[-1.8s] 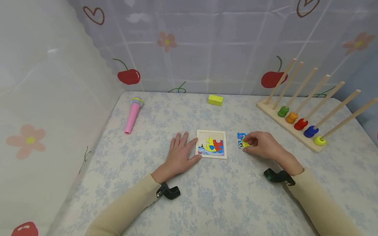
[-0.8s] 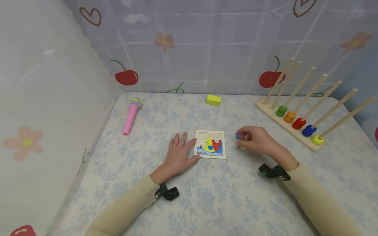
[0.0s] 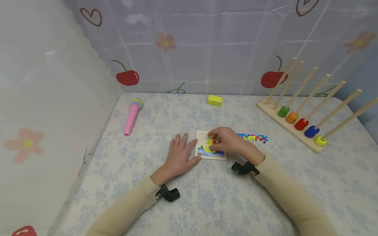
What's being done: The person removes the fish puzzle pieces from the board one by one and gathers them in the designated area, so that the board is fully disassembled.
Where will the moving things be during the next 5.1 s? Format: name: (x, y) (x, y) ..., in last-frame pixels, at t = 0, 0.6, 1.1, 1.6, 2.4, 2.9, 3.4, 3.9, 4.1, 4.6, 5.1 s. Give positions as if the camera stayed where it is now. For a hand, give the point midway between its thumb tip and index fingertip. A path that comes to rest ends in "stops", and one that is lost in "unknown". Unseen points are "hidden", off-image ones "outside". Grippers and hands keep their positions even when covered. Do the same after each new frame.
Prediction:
yellow fish body puzzle piece: (210, 144) (210, 143) (210, 142) (210, 142) (209, 142) (233, 135) (254, 142) stops
right hand: (210, 143) (210, 144) (210, 143) (209, 145) (209, 141) (233, 133) (257, 140) (256, 143) stops

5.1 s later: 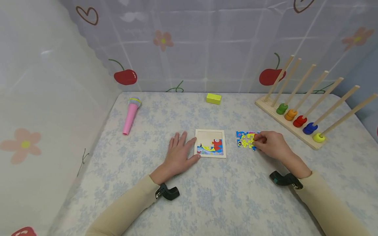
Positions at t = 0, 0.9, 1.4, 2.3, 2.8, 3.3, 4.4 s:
right hand: (255, 142) (255, 142) (255, 142) (230, 135) (217, 143) stops

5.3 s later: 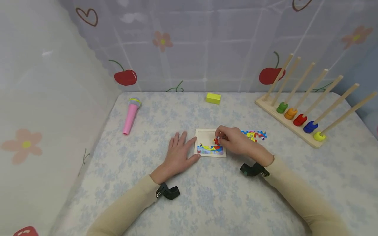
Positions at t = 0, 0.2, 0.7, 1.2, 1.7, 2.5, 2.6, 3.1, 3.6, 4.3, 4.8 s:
red fish tail puzzle piece: (218, 141) (219, 138) (251, 134) (263, 140) stops
right hand: (219, 140) (223, 136) (252, 131) (264, 139) (263, 142) (262, 142) (261, 142) (262, 142) (265, 139) (231, 136) (202, 148)

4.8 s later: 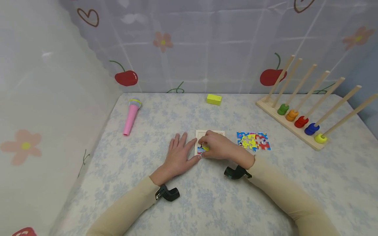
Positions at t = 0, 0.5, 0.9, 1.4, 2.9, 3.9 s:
blue corner puzzle piece with pink mark: (201, 150) (202, 150) (202, 150) (201, 150) (246, 150) (243, 153)
right hand: (202, 150) (202, 152) (202, 152) (201, 151) (248, 148) (246, 152)

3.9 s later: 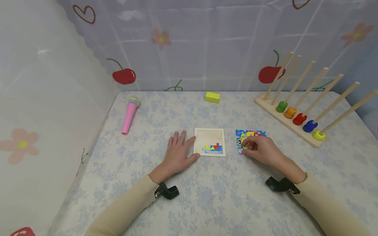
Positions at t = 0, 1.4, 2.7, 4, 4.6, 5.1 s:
right hand: (245, 150) (245, 151) (213, 141) (209, 151) stops

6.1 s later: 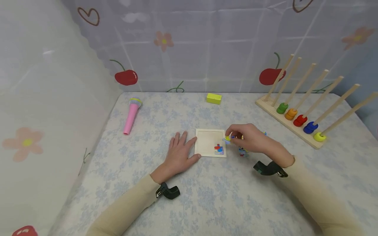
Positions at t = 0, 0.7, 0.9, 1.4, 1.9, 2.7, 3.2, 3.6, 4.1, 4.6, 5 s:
blue and yellow fish belly puzzle piece: (229, 140) (254, 150) (254, 151) (252, 151) (251, 152) (251, 152) (251, 152) (251, 152) (251, 152) hidden hidden
right hand: (231, 140) (257, 150) (257, 152) (257, 154) (256, 153) (255, 153) (254, 154) (254, 153) (255, 152) (240, 147) (220, 149)

